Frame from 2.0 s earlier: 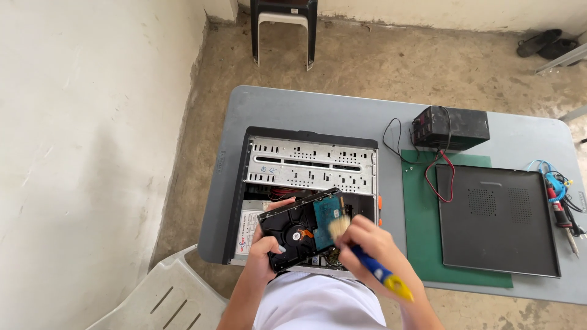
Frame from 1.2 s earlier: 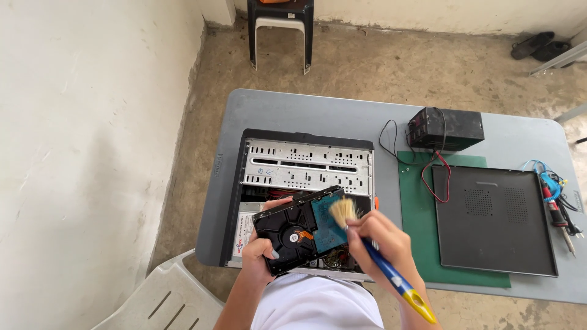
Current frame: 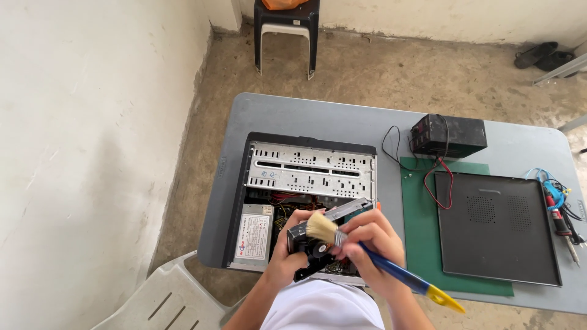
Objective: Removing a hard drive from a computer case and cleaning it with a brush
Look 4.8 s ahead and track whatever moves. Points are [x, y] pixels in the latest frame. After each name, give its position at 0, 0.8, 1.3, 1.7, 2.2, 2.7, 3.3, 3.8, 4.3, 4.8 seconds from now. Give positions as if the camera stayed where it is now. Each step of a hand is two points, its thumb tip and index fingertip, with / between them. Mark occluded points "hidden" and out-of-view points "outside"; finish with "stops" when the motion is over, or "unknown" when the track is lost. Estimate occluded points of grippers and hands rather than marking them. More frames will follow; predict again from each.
hard drive with teal circuit board: [328, 231] [321, 229] [314, 230] [315, 230] [309, 234] [307, 238] [304, 237] [350, 208] [301, 200] [317, 203]
paintbrush with blue and yellow handle: [382, 261] [387, 257] [398, 289] [383, 295] [405, 288] [417, 285] [383, 251] [395, 244] [422, 267] [378, 277]
left hand: [306, 260]/[319, 218] [301, 256]/[314, 210] [282, 249]/[303, 200] [287, 252]/[306, 202] [277, 252]/[299, 204] [276, 256]/[299, 210] [268, 251]/[296, 207] [288, 213]/[313, 203] [278, 196]/[305, 191] [291, 197]/[316, 194]
right hand: [356, 243]/[353, 244] [362, 231]/[356, 238] [352, 267]/[375, 270] [341, 272]/[364, 275] [355, 268]/[372, 270] [376, 264]/[377, 266] [372, 234]/[352, 220] [374, 225]/[374, 231] [425, 272]/[356, 238] [344, 247]/[352, 253]

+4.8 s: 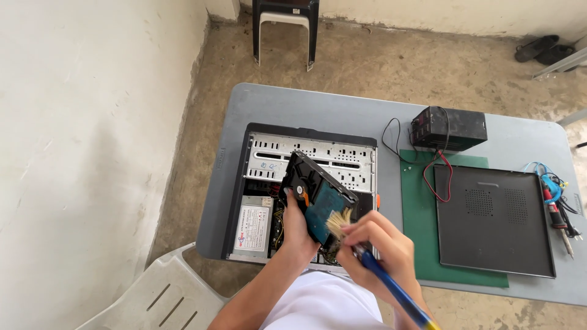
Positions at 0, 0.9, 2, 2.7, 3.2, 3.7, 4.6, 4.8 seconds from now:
hard drive with teal circuit board: [316, 197] [312, 199] [308, 198] [305, 197] [311, 199] [302, 197] [307, 198] [306, 196]
paintbrush with blue and yellow handle: [380, 271] [402, 270] [410, 276] [392, 281] [384, 281] [395, 283] [398, 266] [405, 267]
left hand: [290, 191]/[316, 188] [281, 191]/[309, 188] [282, 195]/[309, 187] [274, 192]/[300, 183] [282, 194]/[308, 186] [274, 193]/[301, 183] [283, 192]/[312, 186] [282, 192]/[307, 185]
right hand: [345, 242]/[354, 247] [354, 223]/[368, 235] [346, 231]/[363, 248] [337, 246]/[351, 255] [333, 246]/[347, 256] [337, 245]/[353, 255] [347, 223]/[358, 223] [349, 241]/[351, 245]

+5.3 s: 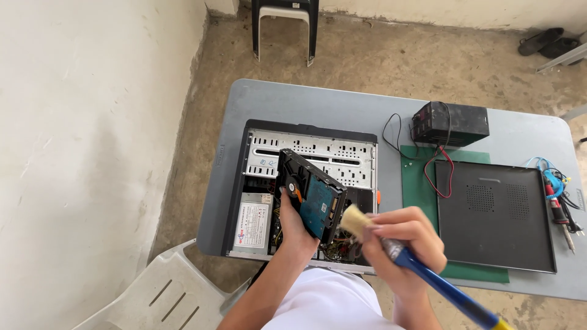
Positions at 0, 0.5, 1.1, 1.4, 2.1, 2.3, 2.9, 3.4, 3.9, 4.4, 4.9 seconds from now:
hard drive with teal circuit board: [311, 194] [315, 198] [301, 186] [299, 183] [298, 191] [296, 187] [297, 173] [299, 183] [296, 186] [295, 187] [305, 190]
paintbrush with blue and yellow handle: [422, 271] [404, 269] [427, 275] [387, 274] [400, 284] [394, 281] [397, 261] [377, 259] [392, 250] [402, 244] [403, 246]
left hand: [285, 189]/[312, 183] [285, 192]/[315, 186] [265, 190]/[278, 179] [261, 190]/[274, 177] [258, 195]/[273, 179] [257, 196]/[274, 177] [266, 186]/[262, 180] [272, 199]/[288, 176] [270, 205]/[283, 181] [263, 205]/[275, 178] [265, 213]/[291, 186]
right hand: [362, 230]/[372, 235] [353, 223]/[362, 231] [351, 242]/[355, 246] [361, 247]/[350, 242] [358, 261]/[368, 266] [355, 254]/[361, 260] [357, 228]/[358, 232] [339, 233]/[343, 234] [354, 223]/[359, 224] [366, 215]/[370, 216] [366, 214]/[373, 220]

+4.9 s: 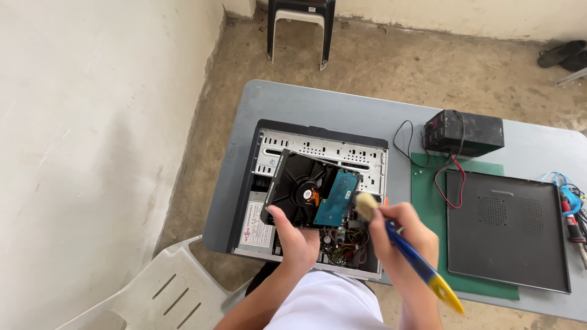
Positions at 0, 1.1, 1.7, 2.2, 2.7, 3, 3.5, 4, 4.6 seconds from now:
hard drive with teal circuit board: [311, 191] [344, 201] [341, 204] [332, 203] [326, 209] [330, 215] [334, 208] [327, 212] [309, 223]
paintbrush with blue and yellow handle: [407, 250] [382, 257] [385, 267] [392, 273] [407, 263] [414, 264] [376, 268] [408, 262] [417, 222]
left hand: [269, 211]/[297, 186] [286, 221]/[317, 194] [288, 223]/[321, 202] [285, 216]/[315, 196] [283, 229]/[314, 204] [285, 228]/[319, 208] [297, 222]/[323, 207] [328, 235]/[324, 210] [307, 234]/[311, 222]
right hand: [371, 216]/[378, 222] [340, 224]/[341, 221] [339, 238]/[341, 237] [337, 237]/[347, 243] [372, 217]/[371, 222] [389, 232]/[390, 231] [347, 236]/[346, 234] [361, 233]/[360, 236] [386, 207]/[389, 218]

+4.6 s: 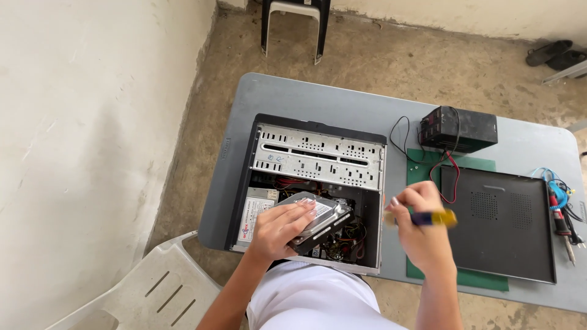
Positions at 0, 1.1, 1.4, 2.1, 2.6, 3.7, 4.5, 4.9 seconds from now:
hard drive with teal circuit board: [314, 220] [321, 213] [319, 204] [318, 208] [321, 229] [323, 236] [337, 234] [323, 227]
paintbrush with blue and yellow handle: [420, 218] [393, 218] [432, 243] [373, 278] [415, 247] [406, 248] [406, 286] [406, 244]
left hand: [312, 230]/[316, 218] [291, 199]/[319, 166] [280, 190]/[323, 162] [276, 200]/[311, 166] [279, 211]/[317, 184] [286, 221]/[321, 194] [309, 248]/[338, 208] [278, 208]/[321, 184]
right hand: [390, 203]/[392, 214] [375, 216]/[359, 214] [426, 233]/[380, 236] [358, 255]/[350, 250] [367, 225]/[376, 223] [387, 212]/[386, 204] [355, 256]/[359, 260] [382, 209]/[386, 213]

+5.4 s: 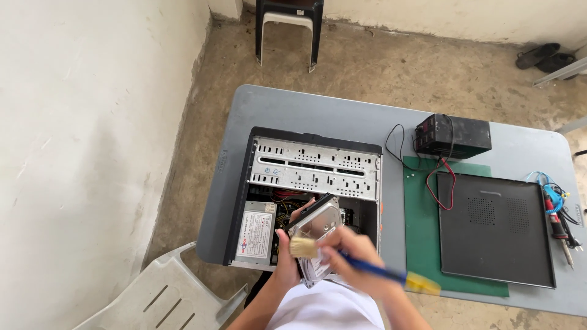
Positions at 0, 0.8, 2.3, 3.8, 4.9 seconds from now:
hard drive with teal circuit board: [316, 237] [324, 242] [347, 260] [340, 249] [337, 253]
paintbrush with blue and yellow handle: [364, 266] [420, 260] [437, 314] [456, 300] [435, 259]
left hand: [278, 230]/[319, 220] [329, 261]/[333, 215] [318, 283]/[356, 252] [316, 266]/[349, 237] [320, 266]/[350, 234]
right hand: [324, 249]/[327, 251] [371, 231]/[374, 241] [392, 296]/[373, 296] [413, 272]/[393, 278] [394, 227]/[387, 251]

